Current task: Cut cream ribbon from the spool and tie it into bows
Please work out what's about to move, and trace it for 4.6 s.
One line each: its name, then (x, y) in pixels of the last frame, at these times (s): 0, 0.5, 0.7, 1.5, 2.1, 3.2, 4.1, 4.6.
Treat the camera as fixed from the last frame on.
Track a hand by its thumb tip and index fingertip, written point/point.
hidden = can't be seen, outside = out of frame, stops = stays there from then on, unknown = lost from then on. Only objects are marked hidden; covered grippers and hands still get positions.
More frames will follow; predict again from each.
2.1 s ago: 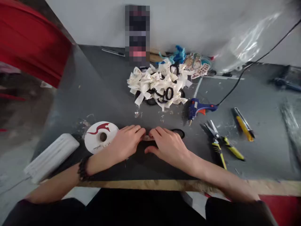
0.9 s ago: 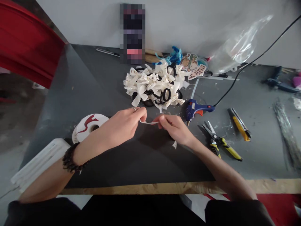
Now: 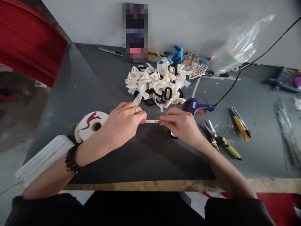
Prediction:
cut strip of cream ribbon: (151, 121) (151, 133) (152, 140) (154, 135) (155, 137) (165, 117) (158, 132) (158, 129)
left hand: (139, 117)/(139, 124) (141, 133)/(141, 137) (140, 144)/(140, 146) (132, 135)/(127, 139) (128, 139)/(124, 141) unknown
right hand: (161, 121)/(156, 121) (160, 130)/(159, 133) (162, 140)/(163, 143) (175, 134)/(176, 136) (180, 140)/(181, 142) (197, 127)/(195, 126) (164, 126)/(163, 122) (163, 121)/(161, 121)

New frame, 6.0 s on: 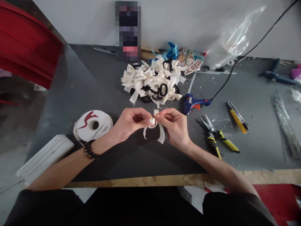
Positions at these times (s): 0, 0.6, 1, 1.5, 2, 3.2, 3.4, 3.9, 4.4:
cut strip of cream ribbon: (154, 122) (151, 123) (151, 122) (152, 123) (152, 123) (149, 124) (149, 124) (150, 117) (152, 116)
left hand: (155, 123)/(152, 121) (156, 125)/(152, 115) (155, 123)/(147, 121) (156, 126)/(149, 124) (155, 123)/(152, 122) (150, 126)/(148, 125) (152, 127)/(148, 128) (153, 121)/(150, 122) (153, 124)/(149, 122)
right hand: (156, 116)/(160, 115) (155, 120)/(152, 119) (154, 120)/(154, 118) (154, 117)/(154, 116) (152, 119)/(151, 117) (149, 123)/(154, 118) (152, 122)/(156, 116) (151, 122)/(151, 122) (151, 120)/(151, 121)

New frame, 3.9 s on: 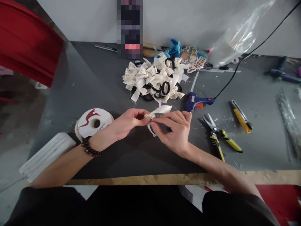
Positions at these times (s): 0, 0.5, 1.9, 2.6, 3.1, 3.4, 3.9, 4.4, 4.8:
cut strip of cream ribbon: (152, 116) (153, 115) (152, 109) (156, 117) (157, 116) (156, 116) (154, 116) (153, 115) (154, 118)
left hand: (154, 120)/(151, 121) (155, 123)/(151, 121) (145, 107)/(138, 113) (155, 123)/(157, 109) (153, 121)/(157, 117) (154, 120)/(155, 116) (155, 122)/(154, 119) (155, 118)/(151, 117) (151, 119)/(151, 118)
right hand: (153, 121)/(153, 121) (153, 118)/(153, 119) (163, 108)/(163, 111) (156, 119)/(156, 127) (158, 117)/(158, 128) (160, 125)/(159, 126) (153, 122)/(160, 106) (157, 119)/(156, 118) (155, 125)/(155, 127)

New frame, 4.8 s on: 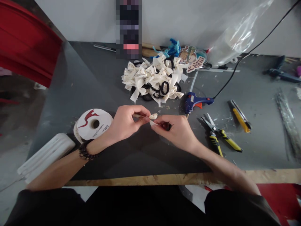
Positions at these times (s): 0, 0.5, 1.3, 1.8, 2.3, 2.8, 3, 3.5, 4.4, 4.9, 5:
left hand: (150, 119)/(150, 118) (152, 117)/(151, 118) (156, 120)/(150, 121) (156, 120)/(151, 122) (151, 119)/(147, 122) (156, 121)/(148, 118) (155, 127)/(149, 120) (151, 122)/(146, 119) (154, 124)/(152, 122) (157, 123)/(153, 122) (157, 121)/(153, 120)
right hand: (154, 125)/(154, 127) (153, 124)/(153, 123) (155, 120)/(156, 119) (155, 118)/(157, 122) (159, 116)/(163, 119) (148, 128)/(149, 124) (151, 122)/(151, 126) (149, 125)/(150, 126) (155, 120)/(155, 121) (158, 121)/(158, 114) (157, 122)/(158, 110)

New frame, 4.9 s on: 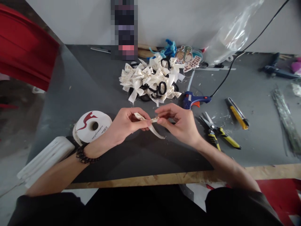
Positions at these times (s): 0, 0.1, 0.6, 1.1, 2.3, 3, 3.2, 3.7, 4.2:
left hand: (155, 123)/(151, 122) (155, 121)/(151, 121) (153, 123)/(152, 123) (149, 122)/(148, 124) (153, 123)/(147, 123) (150, 124)/(145, 115) (153, 126)/(148, 114) (152, 118)/(151, 118) (148, 119)/(150, 120)
right hand: (156, 121)/(156, 114) (155, 122)/(156, 110) (156, 120)/(152, 116) (159, 120)/(152, 112) (152, 123)/(149, 122) (153, 124)/(150, 124) (153, 125)/(150, 125) (154, 121)/(153, 122) (154, 120)/(151, 121)

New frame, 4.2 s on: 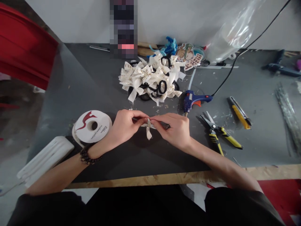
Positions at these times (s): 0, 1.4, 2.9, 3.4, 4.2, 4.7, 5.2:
left hand: (148, 119)/(149, 120) (152, 116)/(149, 118) (147, 111)/(146, 113) (152, 121)/(148, 122) (149, 125)/(151, 109) (152, 122)/(150, 120) (152, 124)/(150, 123)
right hand: (153, 119)/(150, 121) (156, 118)/(153, 119) (146, 129)/(149, 117) (146, 130)/(149, 114) (148, 127)/(151, 111) stops

